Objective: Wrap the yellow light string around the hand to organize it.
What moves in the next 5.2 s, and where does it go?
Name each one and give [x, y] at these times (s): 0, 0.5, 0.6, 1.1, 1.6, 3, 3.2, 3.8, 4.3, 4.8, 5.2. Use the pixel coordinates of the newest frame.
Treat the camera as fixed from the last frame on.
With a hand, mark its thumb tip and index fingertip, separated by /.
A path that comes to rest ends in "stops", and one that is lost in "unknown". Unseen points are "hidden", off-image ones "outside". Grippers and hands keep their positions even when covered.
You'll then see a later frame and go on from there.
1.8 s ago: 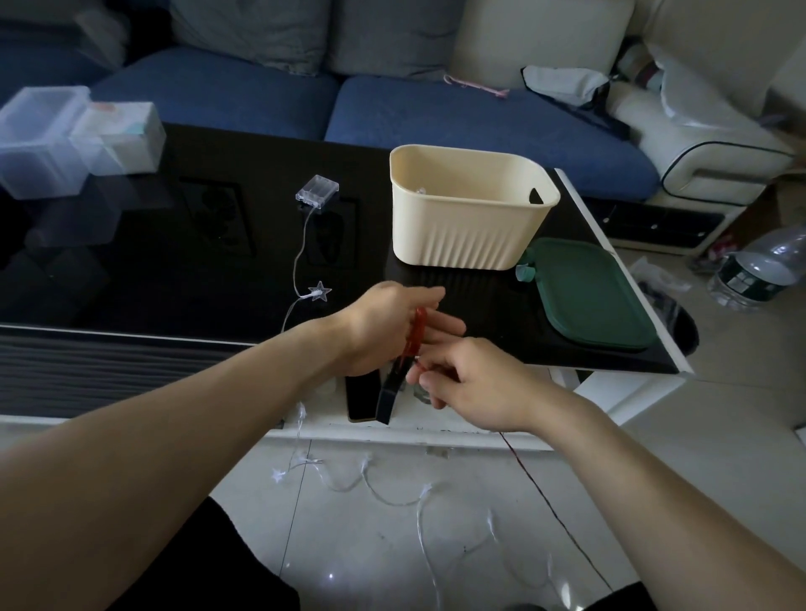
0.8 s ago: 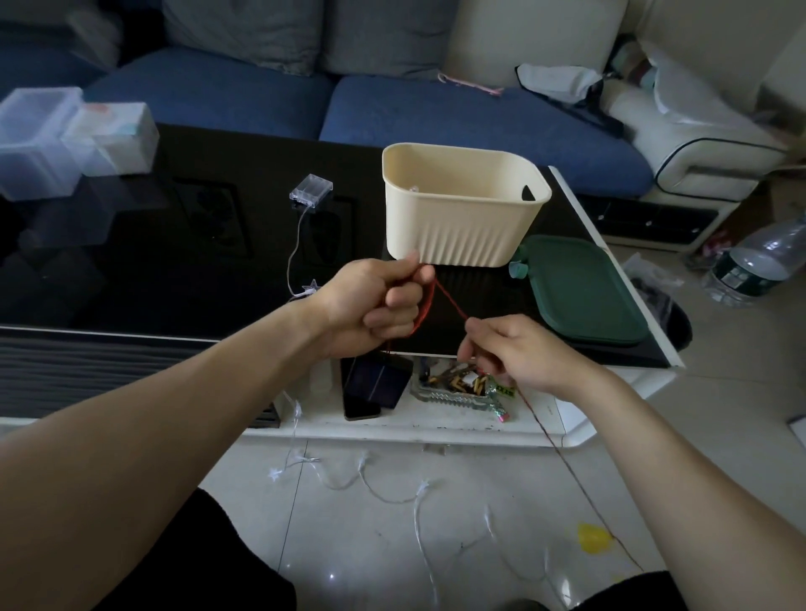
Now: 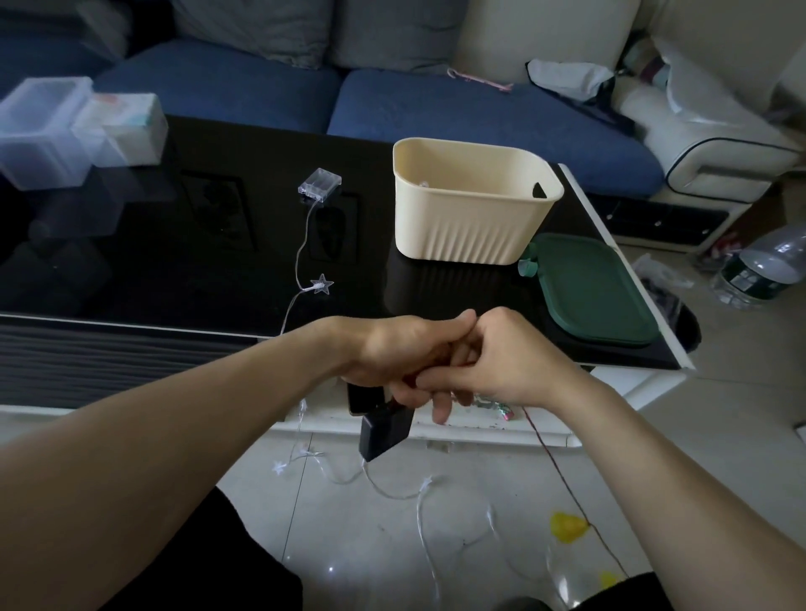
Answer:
yellow gourd light string with red wire and solar panel: [411, 382] [428, 314] [428, 307] [433, 313] [420, 385] [398, 298] [381, 281] [425, 383] [441, 355] [422, 333] [430, 324]
left hand: [477, 312]/[465, 397] [428, 269]/[426, 300] [418, 261]/[436, 289] [441, 322]/[442, 348] [464, 308]/[451, 388] [402, 253]/[409, 264] [375, 234]/[400, 246] [460, 296]/[469, 380] [460, 307]/[426, 357] [423, 321]/[442, 335] [411, 302]/[432, 310]
right hand: [416, 380]/[441, 386] [476, 325]/[487, 364] [470, 330]/[475, 368] [418, 367]/[420, 385] [440, 367]/[478, 386] [472, 319]/[471, 377] [466, 342]/[474, 389] [437, 367]/[451, 395] [459, 334]/[457, 343] [444, 339]/[429, 338] [451, 320]/[438, 325]

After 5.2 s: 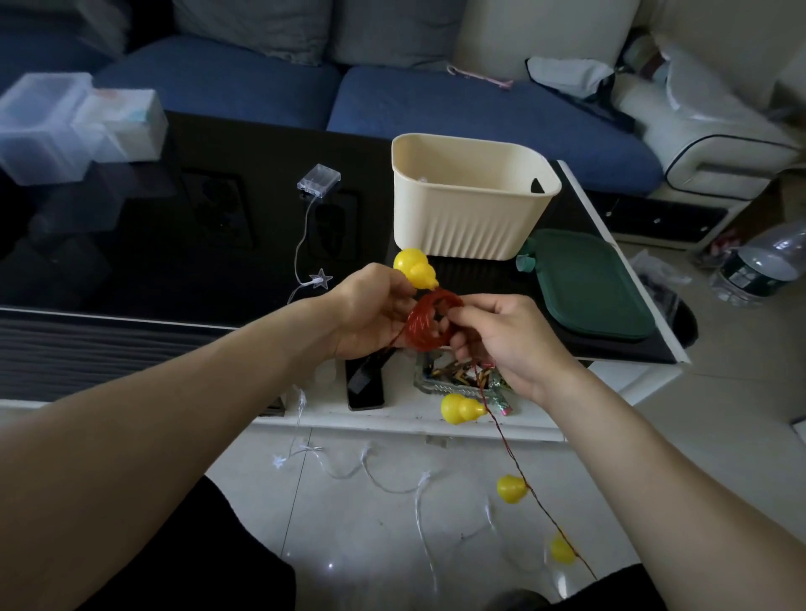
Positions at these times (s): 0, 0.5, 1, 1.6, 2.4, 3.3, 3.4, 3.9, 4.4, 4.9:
yellow gourd light string with red wire and solar panel: [428, 317] [463, 277] [451, 300] [447, 310] [447, 300] [420, 285] [444, 278] [412, 284] [387, 307] [429, 371]
left hand: [409, 296]/[430, 303] [446, 311]/[449, 328] [439, 278]/[456, 290] [440, 298]/[430, 315] [446, 277]/[452, 300] [426, 255]/[440, 274] [427, 254]/[434, 275] [399, 241]/[390, 255] [406, 261]/[421, 279] [478, 327]/[471, 384]
right hand: [448, 313]/[436, 318] [476, 279]/[466, 279] [464, 301]/[456, 307] [462, 305]/[455, 319] [440, 317]/[438, 319] [439, 297]/[441, 300] [438, 296]/[439, 305] [473, 302]/[492, 358] [453, 361]/[466, 382] [452, 351]/[449, 351]

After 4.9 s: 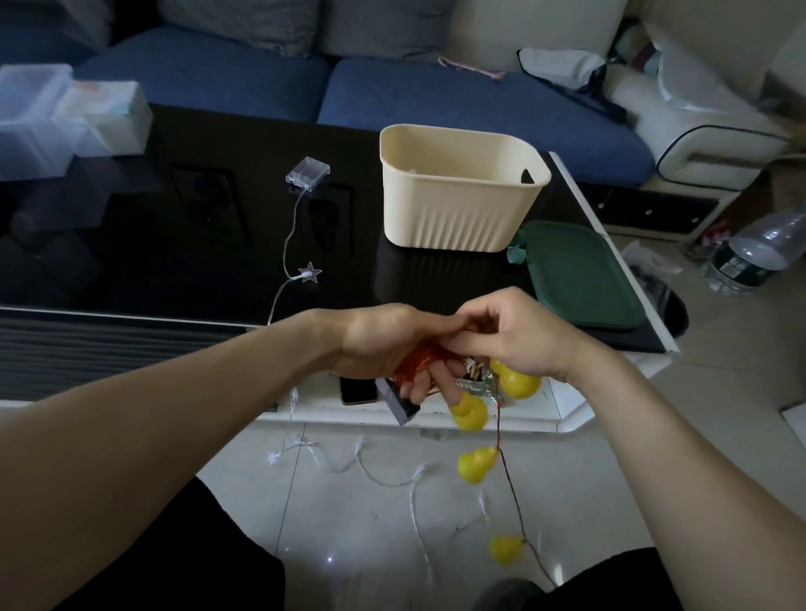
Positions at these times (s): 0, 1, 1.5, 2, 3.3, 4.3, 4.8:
yellow gourd light string with red wire and solar panel: [418, 363] [395, 321] [416, 359] [426, 391] [384, 340] [382, 326] [387, 325]
left hand: [467, 317]/[460, 374] [398, 267]/[400, 284] [437, 322]/[450, 348] [475, 340]/[449, 365] [382, 277]/[386, 298] [367, 271]/[381, 283] [405, 288]/[423, 317]
right hand: [441, 342]/[437, 343] [425, 354]/[422, 368] [425, 354]/[434, 343] [461, 374]/[452, 321] [450, 320]/[461, 347] [438, 357]/[434, 385] [384, 355]/[382, 364]

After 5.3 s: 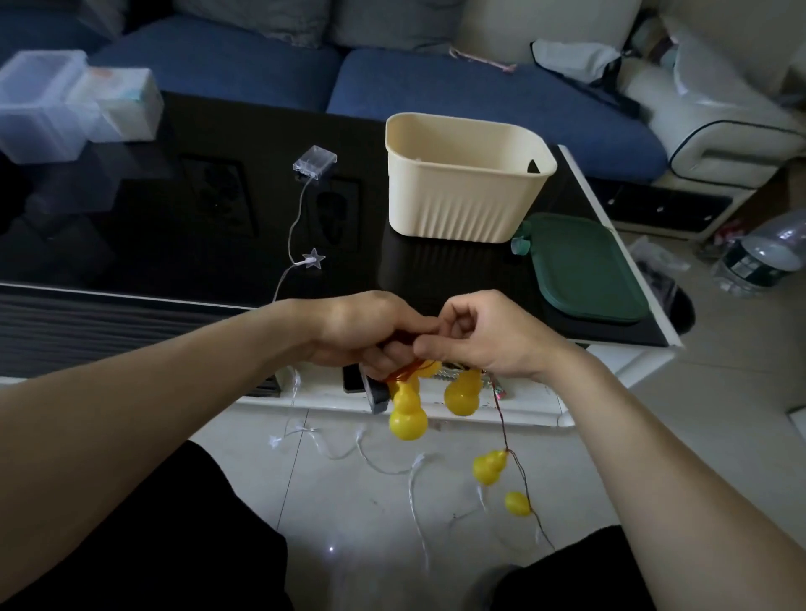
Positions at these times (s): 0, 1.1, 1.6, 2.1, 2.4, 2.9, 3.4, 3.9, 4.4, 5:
yellow gourd light string with red wire and solar panel: [409, 382] [391, 339] [397, 322] [393, 325] [416, 382] [363, 370] [371, 366] [395, 329] [404, 334] [416, 388]
left hand: [442, 318]/[417, 350] [387, 276]/[374, 303] [365, 253]/[373, 274] [400, 272]/[411, 294] [426, 311]/[418, 347] [411, 308]/[387, 345] [406, 299]/[360, 321] [374, 254]/[376, 272] [413, 279]/[426, 297] [454, 335]/[426, 364]
right hand: [409, 350]/[434, 345] [443, 341]/[458, 365] [427, 318]/[440, 337] [399, 351]/[392, 346] [393, 354]/[432, 345] [420, 340]/[422, 350] [447, 304]/[461, 362] [433, 337]/[434, 346] [417, 363]/[406, 356] [428, 353]/[443, 335]

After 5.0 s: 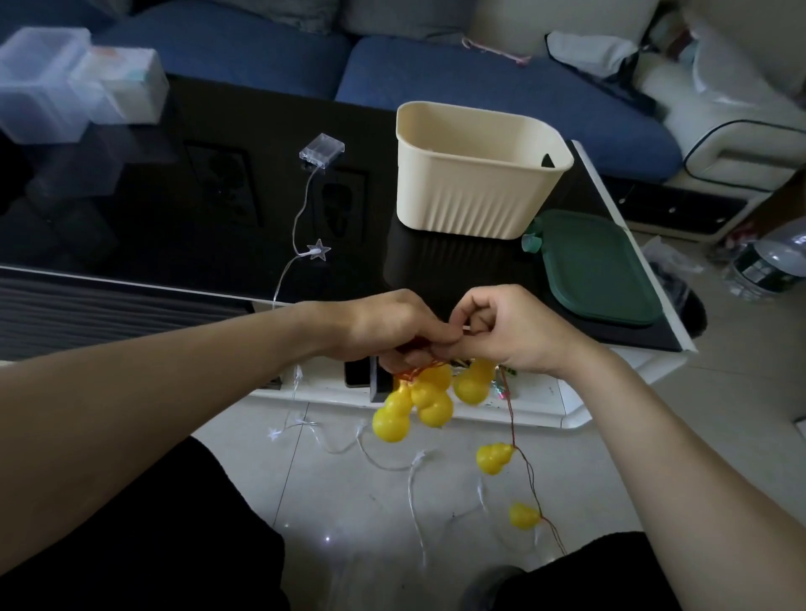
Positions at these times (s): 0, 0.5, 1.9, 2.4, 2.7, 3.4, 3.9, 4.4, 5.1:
yellow gourd light string with red wire and solar panel: [422, 388] [389, 389] [434, 393] [383, 383] [399, 385] [390, 378] [406, 332] [418, 330] [429, 391]
left hand: [462, 334]/[432, 363] [441, 329]/[393, 341] [451, 305]/[433, 329] [449, 329]/[407, 362] [445, 309]/[396, 330] [432, 320]/[399, 345] [385, 249]/[381, 273] [400, 241]/[413, 265] [458, 300]/[456, 352]
right hand: [434, 352]/[451, 333] [443, 358]/[456, 371] [422, 352]/[429, 376] [429, 360]/[427, 359] [439, 340]/[440, 343] [449, 342]/[467, 354] [468, 336]/[472, 349] [435, 363]/[444, 375] [433, 340]/[441, 348]

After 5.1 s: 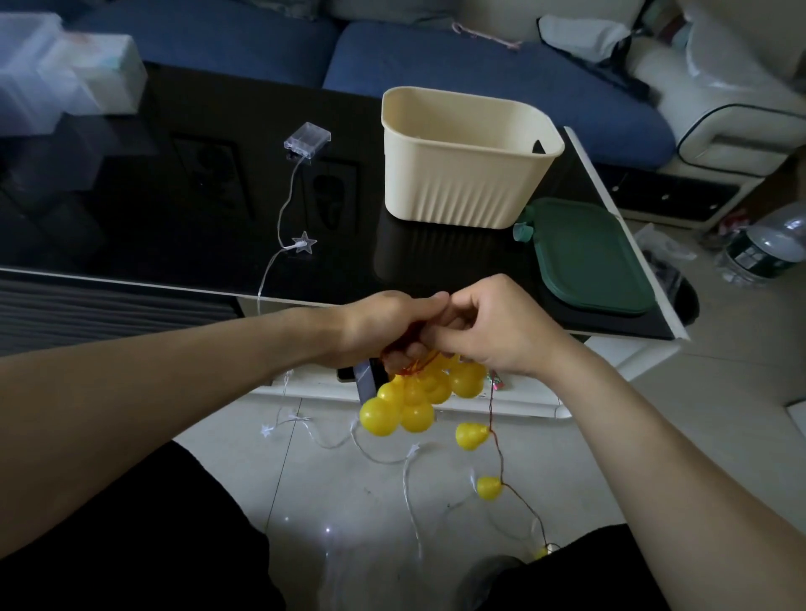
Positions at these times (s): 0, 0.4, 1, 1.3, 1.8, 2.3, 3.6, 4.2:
yellow gourd light string with red wire and solar panel: [418, 385] [397, 391] [393, 345] [390, 337] [395, 340] [417, 383] [401, 403] [389, 365]
left hand: [447, 292]/[446, 345] [451, 325]/[412, 355] [395, 264]/[372, 288] [379, 264]/[377, 288] [391, 264]/[402, 277] [425, 303]/[425, 327] [428, 338]/[409, 368] [402, 271]/[382, 301]
right hand: [421, 334]/[429, 342] [423, 357]/[427, 338] [470, 283]/[473, 341] [459, 291]/[464, 312] [401, 348]/[407, 357] [408, 343]/[408, 353] [419, 361]/[414, 352] [427, 303]/[444, 324]

